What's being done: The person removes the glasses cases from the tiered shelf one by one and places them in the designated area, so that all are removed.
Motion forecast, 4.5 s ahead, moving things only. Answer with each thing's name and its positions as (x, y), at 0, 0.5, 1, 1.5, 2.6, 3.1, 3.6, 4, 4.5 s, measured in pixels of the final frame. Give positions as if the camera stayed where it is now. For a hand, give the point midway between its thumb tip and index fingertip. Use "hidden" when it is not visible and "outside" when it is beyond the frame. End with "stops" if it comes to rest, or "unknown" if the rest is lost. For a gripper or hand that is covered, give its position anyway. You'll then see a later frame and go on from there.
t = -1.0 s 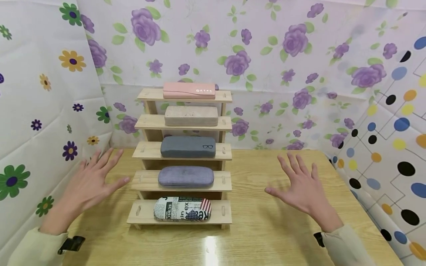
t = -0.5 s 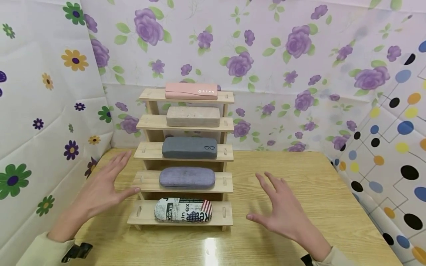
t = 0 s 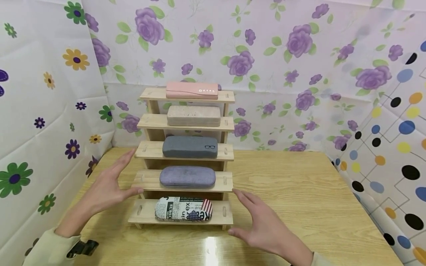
newspaper-print glasses case with flag: (184, 209) (184, 209) (184, 209) (184, 209) (186, 210) (188, 210) (187, 210) (189, 211) (193, 212)
right hand: (228, 206) (210, 212) (206, 208) (203, 208) (204, 208) (203, 208) (202, 209) (203, 209) (206, 207)

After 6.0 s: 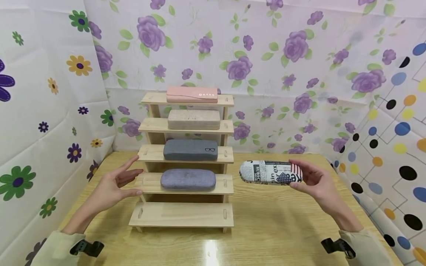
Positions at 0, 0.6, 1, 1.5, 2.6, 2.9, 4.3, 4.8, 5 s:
newspaper-print glasses case with flag: (271, 172) (272, 164) (267, 165) (264, 164) (261, 165) stops
right hand: (286, 171) (284, 161) (276, 161) (272, 161) stops

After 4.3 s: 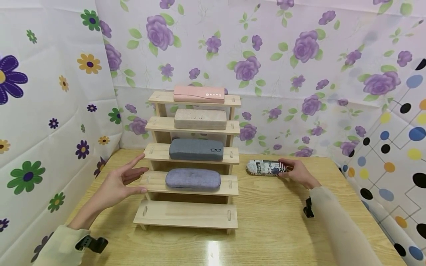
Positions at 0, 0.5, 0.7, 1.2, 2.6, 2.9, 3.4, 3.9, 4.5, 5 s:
right hand: (275, 166) (275, 166) (277, 165) (276, 163) (226, 183) (217, 181) (209, 180) stops

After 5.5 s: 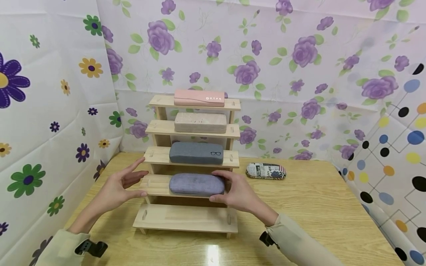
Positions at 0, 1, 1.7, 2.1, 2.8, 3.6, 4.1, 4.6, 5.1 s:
purple glasses case: (197, 184) (201, 186) (209, 188) (221, 189) (246, 190) (277, 188) (279, 186) (275, 185) (272, 185)
right hand: (208, 185) (211, 183) (220, 184) (232, 184) (258, 186) (287, 184) (286, 182) (282, 181) (279, 181)

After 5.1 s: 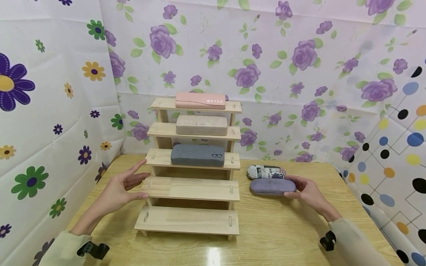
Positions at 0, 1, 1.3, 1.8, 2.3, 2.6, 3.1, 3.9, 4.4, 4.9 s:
purple glasses case: (273, 186) (272, 186) (273, 186) (272, 186) (273, 187) (272, 187) (262, 193) stops
right hand: (280, 183) (278, 185) (278, 185) (278, 184) (278, 184) (278, 184) (272, 176) (241, 170) (230, 162) (221, 158)

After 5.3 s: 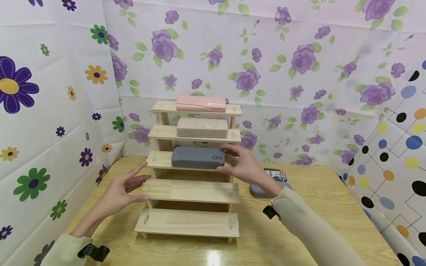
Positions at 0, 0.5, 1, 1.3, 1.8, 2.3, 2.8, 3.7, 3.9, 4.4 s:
blue-gray glasses case with glasses logo: (198, 157) (199, 158) (201, 158) (201, 158) (201, 159) (203, 158) (206, 157) (215, 161) (219, 163) (233, 169)
right hand: (216, 158) (212, 156) (213, 157) (211, 156) (211, 157) (212, 156) (215, 155) (226, 159) (230, 160) (243, 168)

